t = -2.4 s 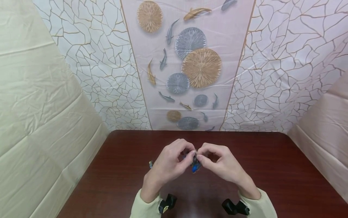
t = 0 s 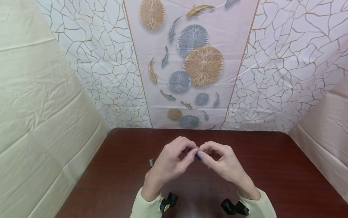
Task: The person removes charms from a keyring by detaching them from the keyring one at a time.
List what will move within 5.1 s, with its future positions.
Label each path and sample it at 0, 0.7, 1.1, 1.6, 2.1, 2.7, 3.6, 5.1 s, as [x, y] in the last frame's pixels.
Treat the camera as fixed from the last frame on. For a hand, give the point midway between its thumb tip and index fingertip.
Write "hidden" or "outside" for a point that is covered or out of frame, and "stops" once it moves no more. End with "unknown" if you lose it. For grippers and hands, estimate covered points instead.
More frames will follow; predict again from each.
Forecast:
grey-blue charm: hidden hidden hidden hidden [184, 148] [170, 150] [165, 163] [162, 173]
left hand: [199, 150] [199, 150] [197, 148] [192, 144] [186, 142] [175, 143] [170, 157] [169, 156]
right hand: [202, 154] [203, 154] [203, 155] [203, 155] [203, 153] [207, 151] stops

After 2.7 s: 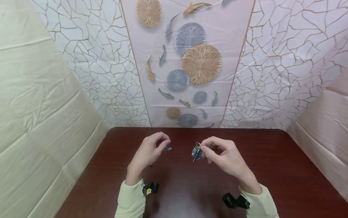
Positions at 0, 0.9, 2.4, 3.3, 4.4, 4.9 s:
grey-blue charm: [168, 148] [163, 162] [160, 172] [160, 172] hidden hidden
left hand: [173, 142] [169, 155] [168, 154] [178, 145] [198, 145] [201, 145]

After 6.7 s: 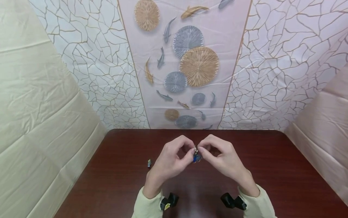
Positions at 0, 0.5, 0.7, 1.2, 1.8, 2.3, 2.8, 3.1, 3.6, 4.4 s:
metal keyring with blue charms: [196, 155] [199, 157] [199, 159] [198, 158] [199, 159] [198, 160] [197, 160] stops

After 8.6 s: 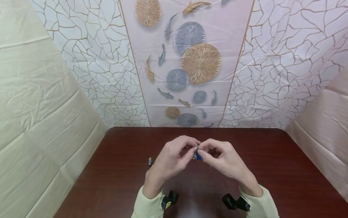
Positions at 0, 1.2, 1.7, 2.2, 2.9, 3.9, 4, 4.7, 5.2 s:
green charm: hidden hidden hidden hidden hidden hidden hidden [188, 154] [179, 154]
left hand: [200, 147] [200, 147] [200, 147] [200, 147] [201, 148] [200, 147] [199, 146] [192, 146] [183, 147]

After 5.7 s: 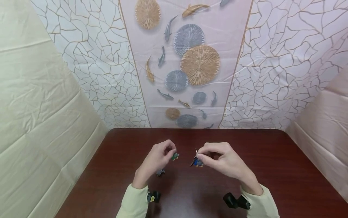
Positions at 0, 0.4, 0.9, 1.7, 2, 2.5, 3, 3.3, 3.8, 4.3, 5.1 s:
metal keyring with blue charms: [197, 160] [197, 160] [197, 159] [197, 159] [196, 160] [196, 159] [197, 157] [199, 155] [198, 155] [198, 153] [196, 151]
green charm: [175, 156] [173, 160] [172, 162] [172, 163] [172, 163] [172, 163] hidden hidden hidden hidden hidden
left hand: [179, 151] [178, 152] [177, 155] [177, 154] [178, 151] [185, 152] [195, 161] [201, 163] [201, 156] [200, 154] [197, 153]
right hand: [201, 157] [202, 156] [203, 155] [202, 154] [201, 155] [201, 154] [202, 153] [202, 151] [202, 150] stops

